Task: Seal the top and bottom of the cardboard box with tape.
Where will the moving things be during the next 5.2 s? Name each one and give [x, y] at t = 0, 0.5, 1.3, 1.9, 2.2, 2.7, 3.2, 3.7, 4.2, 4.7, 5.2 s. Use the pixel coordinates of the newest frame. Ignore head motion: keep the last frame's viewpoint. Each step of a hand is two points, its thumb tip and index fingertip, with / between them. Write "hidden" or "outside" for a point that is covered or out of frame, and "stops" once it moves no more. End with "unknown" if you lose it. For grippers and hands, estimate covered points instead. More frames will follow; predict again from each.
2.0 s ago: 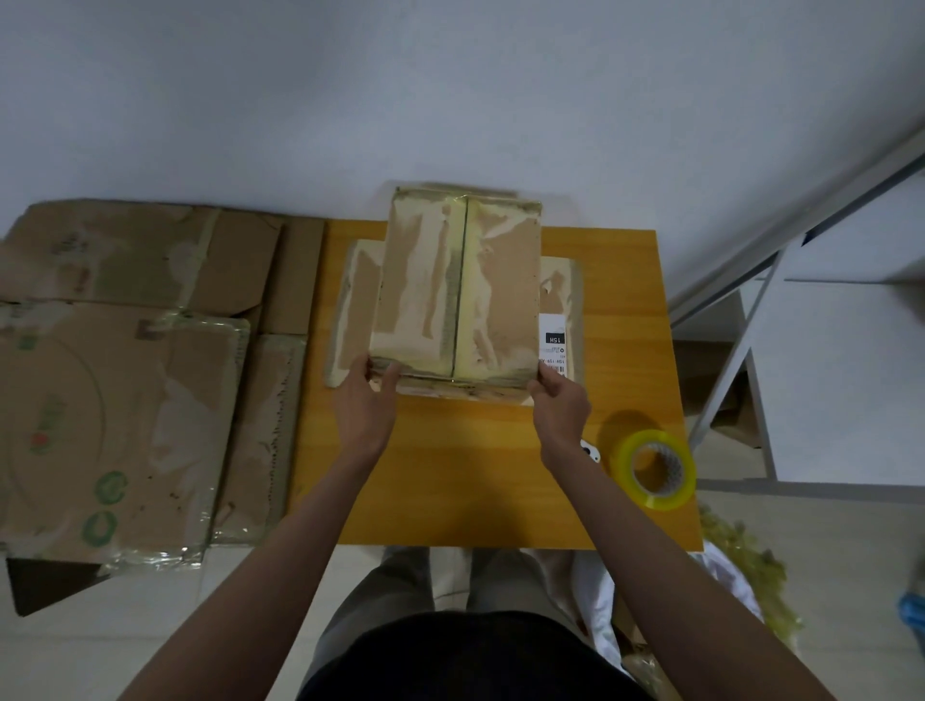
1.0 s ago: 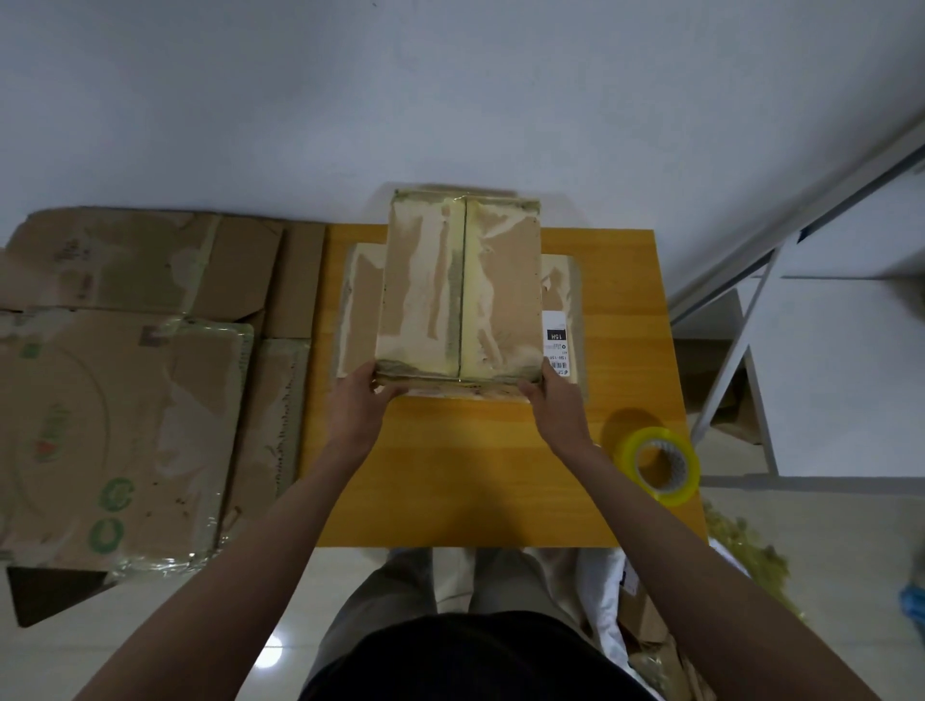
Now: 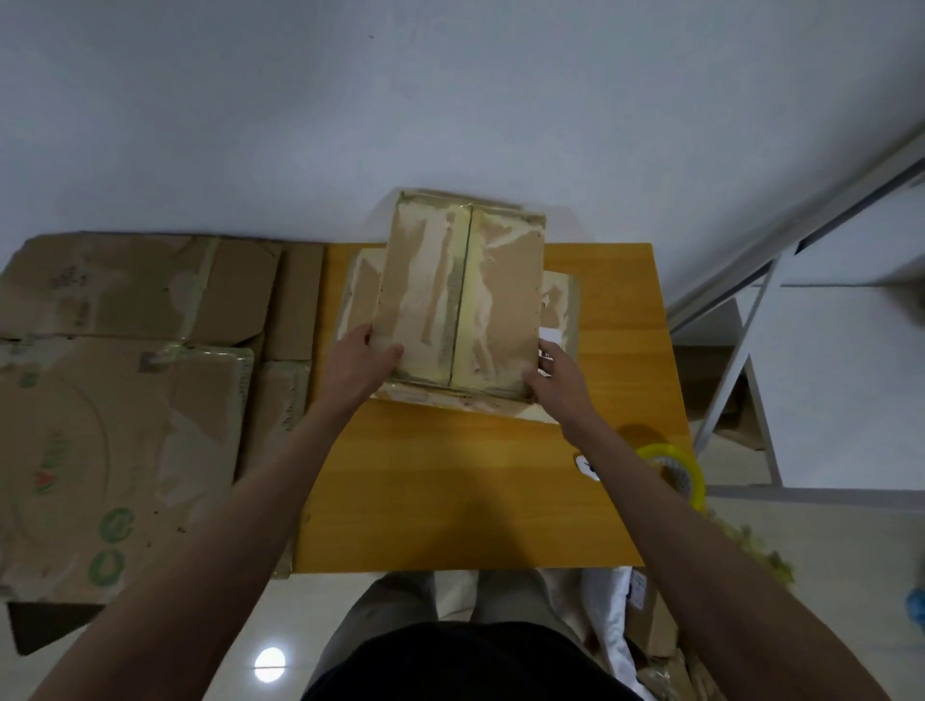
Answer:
cardboard box with white shipping label: [460, 304] [454, 334] [461, 359] [430, 368] [423, 386] [417, 395] stops
yellow roll of packing tape: [669, 477] [669, 477] [669, 477] [669, 477] [669, 477] [669, 477] [668, 484] [636, 434] [576, 409] [585, 411] [572, 386]
left hand: [400, 343]/[382, 328] [374, 369]/[356, 322] [451, 427]/[382, 405] [382, 405]/[331, 359] [370, 419]/[312, 358] [551, 425]/[535, 354] [609, 472]/[599, 419] [617, 424]/[635, 393] [557, 345]/[554, 348] [523, 272]/[519, 281] [513, 259]/[507, 265]
right hand: [529, 367]/[530, 340] [487, 422]/[508, 394] [566, 334]/[576, 296] [523, 386]/[539, 358] [506, 434]/[531, 408] [637, 448]/[646, 404] [664, 512]/[650, 490] [638, 470]/[643, 441] [595, 399]/[588, 413] [575, 368]/[592, 361] [551, 338]/[580, 373]

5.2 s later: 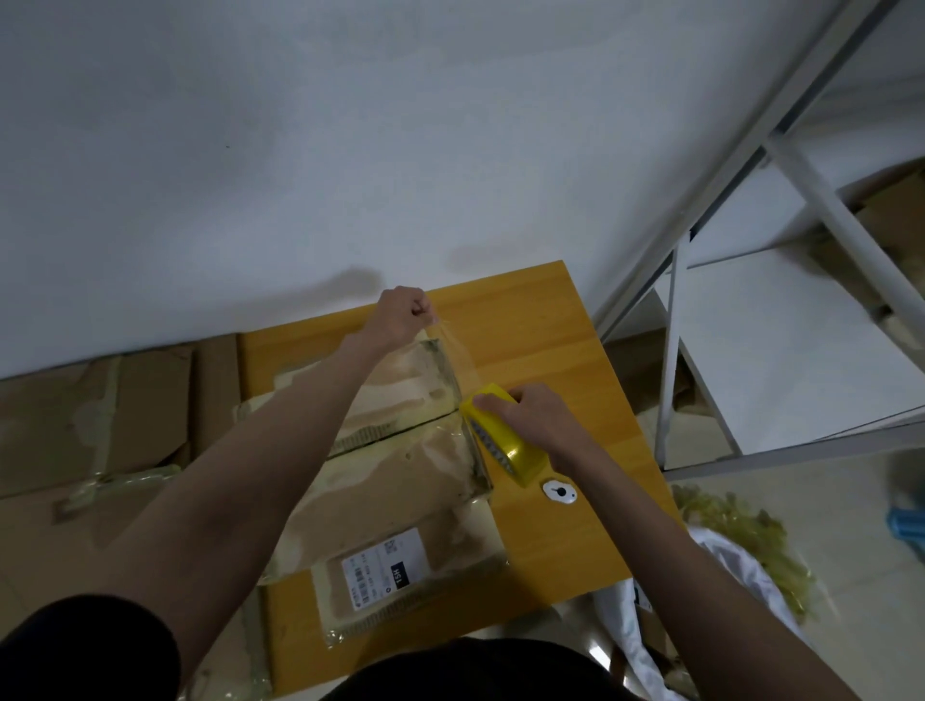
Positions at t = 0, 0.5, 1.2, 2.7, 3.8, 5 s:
yellow roll of packing tape: [503, 434] [495, 420] [501, 416] [492, 549] [509, 574] [486, 550]
left hand: [427, 315]/[422, 321] [432, 326]/[425, 330] [440, 378]/[453, 342] [446, 483]/[473, 401] [448, 543]/[472, 431] [463, 493]/[485, 445]
right hand: [472, 391]/[509, 417] [465, 371]/[501, 394] [483, 398]/[503, 391] [471, 506]/[498, 531] [491, 549]/[533, 574] [467, 538]/[499, 534]

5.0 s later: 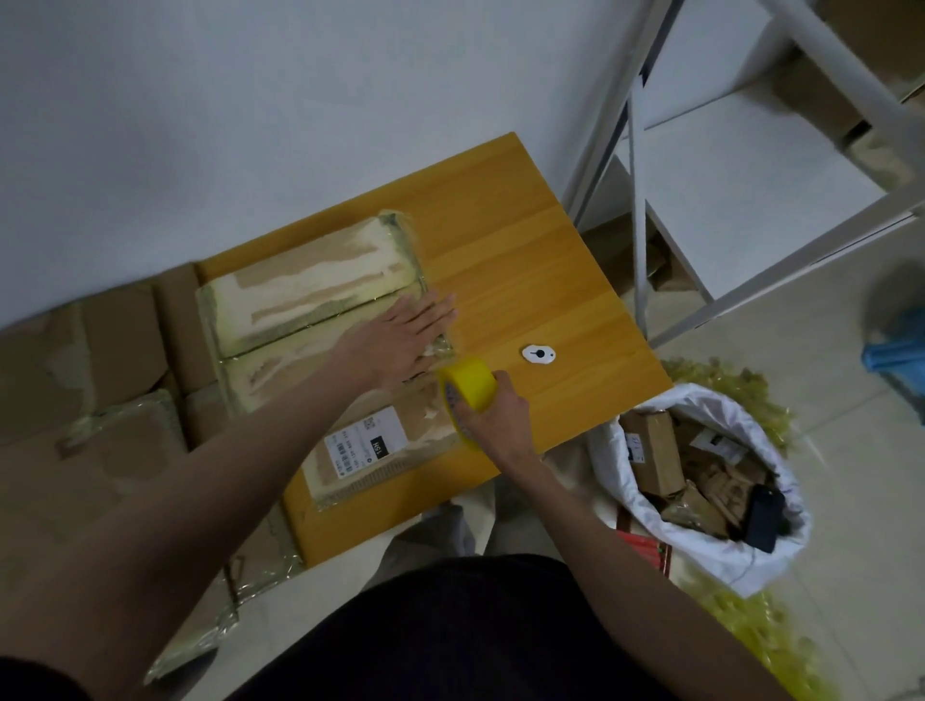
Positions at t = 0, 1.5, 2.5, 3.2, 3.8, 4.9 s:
yellow roll of packing tape: [468, 397] [470, 399] [472, 404] [475, 403] [467, 408] [549, 395]
small white oval cutter: [538, 353] [477, 344] [504, 340] hidden hidden hidden
left hand: [439, 353]/[453, 305] [472, 391]/[426, 372] [468, 392]/[437, 375] [467, 391]/[435, 368] [467, 395]/[435, 368] [519, 351]/[524, 359]
right hand: [448, 389]/[480, 383] [480, 345]/[466, 341] [502, 346]/[498, 342] [460, 340]/[459, 350] [464, 364]/[463, 367] [531, 376]/[548, 332]

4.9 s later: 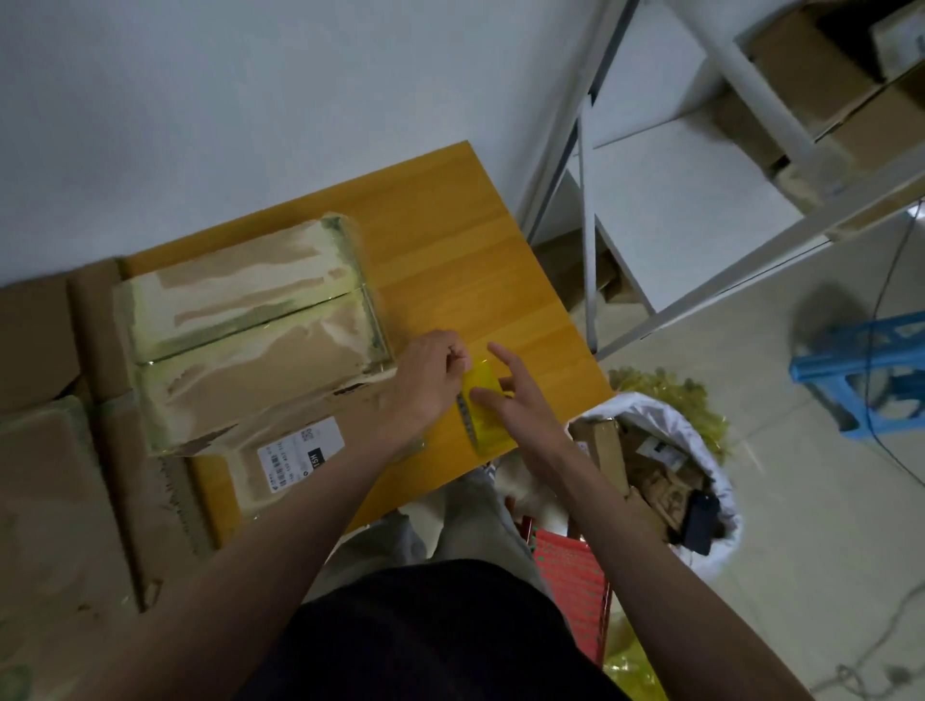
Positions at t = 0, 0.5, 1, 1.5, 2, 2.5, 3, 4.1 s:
yellow roll of packing tape: [484, 405] [497, 378] [513, 372] [541, 359] stops
left hand: [459, 359]/[463, 368] [481, 333]/[480, 339] [494, 351]/[487, 314] [413, 321]/[411, 295] [391, 367]/[372, 312] [393, 359]/[374, 306] [398, 360]/[368, 296] [328, 228]/[339, 205]
right hand: [469, 385]/[488, 341] [493, 371]/[505, 364] [514, 382]/[541, 320] [529, 382]/[520, 360] [407, 320]/[410, 327] [394, 338]/[396, 338] [394, 314]/[389, 302] [334, 225]/[341, 211]

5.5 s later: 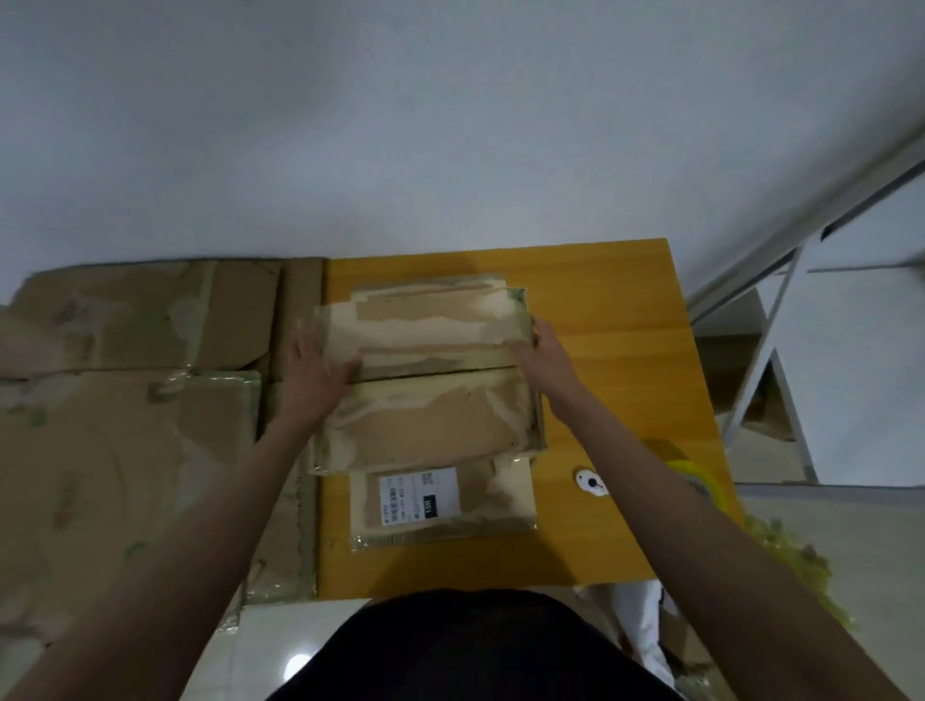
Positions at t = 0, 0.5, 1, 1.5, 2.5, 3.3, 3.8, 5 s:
cardboard box with white shipping label: [426, 393] [434, 395] [456, 317] [458, 361] [466, 332] [459, 386] stops
left hand: [359, 358]/[311, 325] [318, 322]/[302, 346] [309, 359]/[289, 328] [375, 413]/[303, 348] [323, 323]/[282, 313] [375, 471]/[350, 406] [386, 464]/[369, 398] [402, 342]/[374, 269]
right hand: [512, 332]/[529, 315] [550, 310]/[555, 328] [595, 340]/[609, 304] [528, 395]/[597, 344] [613, 301]/[618, 291] [514, 457]/[564, 401] [522, 465]/[532, 428] [528, 486]/[553, 422]

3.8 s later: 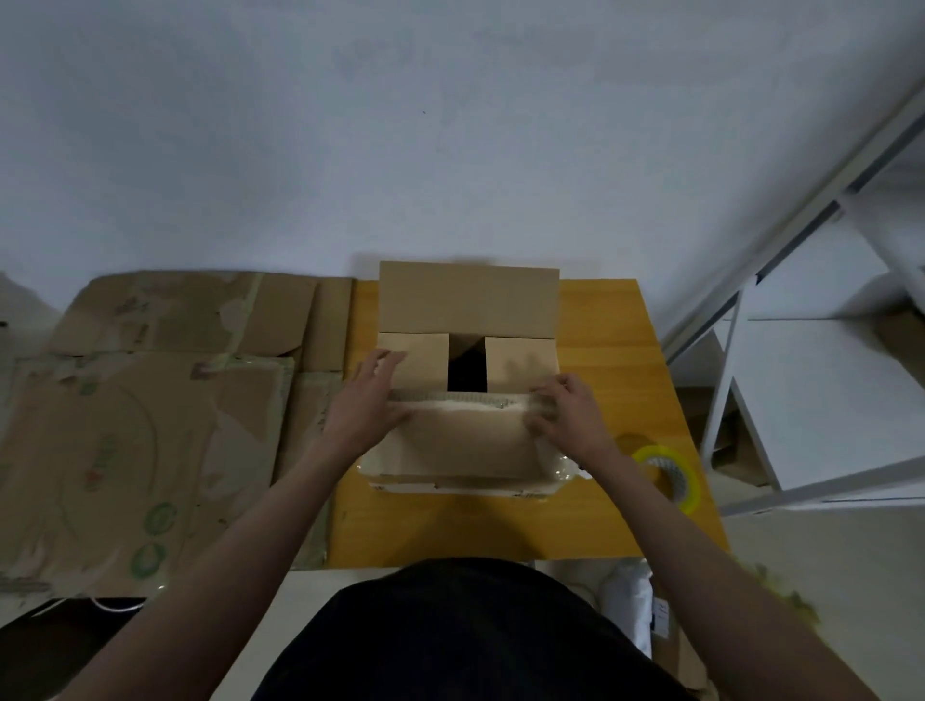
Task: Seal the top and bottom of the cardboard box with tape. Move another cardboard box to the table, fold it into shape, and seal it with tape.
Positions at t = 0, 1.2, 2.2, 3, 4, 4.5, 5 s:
cardboard box with white shipping label: [465, 384] [467, 396] [467, 377] [556, 315] [584, 316] stops
flattened cardboard box with green print: [142, 474] [142, 474] [142, 474] [142, 474] [142, 474] [191, 492] [199, 504]
left hand: [412, 411]/[403, 354] [432, 315]/[412, 261] [446, 424]/[438, 342] [566, 330]/[552, 268] [217, 387]/[198, 356] [84, 412]/[74, 380] [103, 379]/[100, 358]
right hand: [525, 418]/[532, 392] [529, 443]/[549, 390] [542, 419]/[542, 358] [639, 329]/[636, 284] [351, 343]/[341, 306] [245, 396]/[259, 366] [266, 373]/[285, 346]

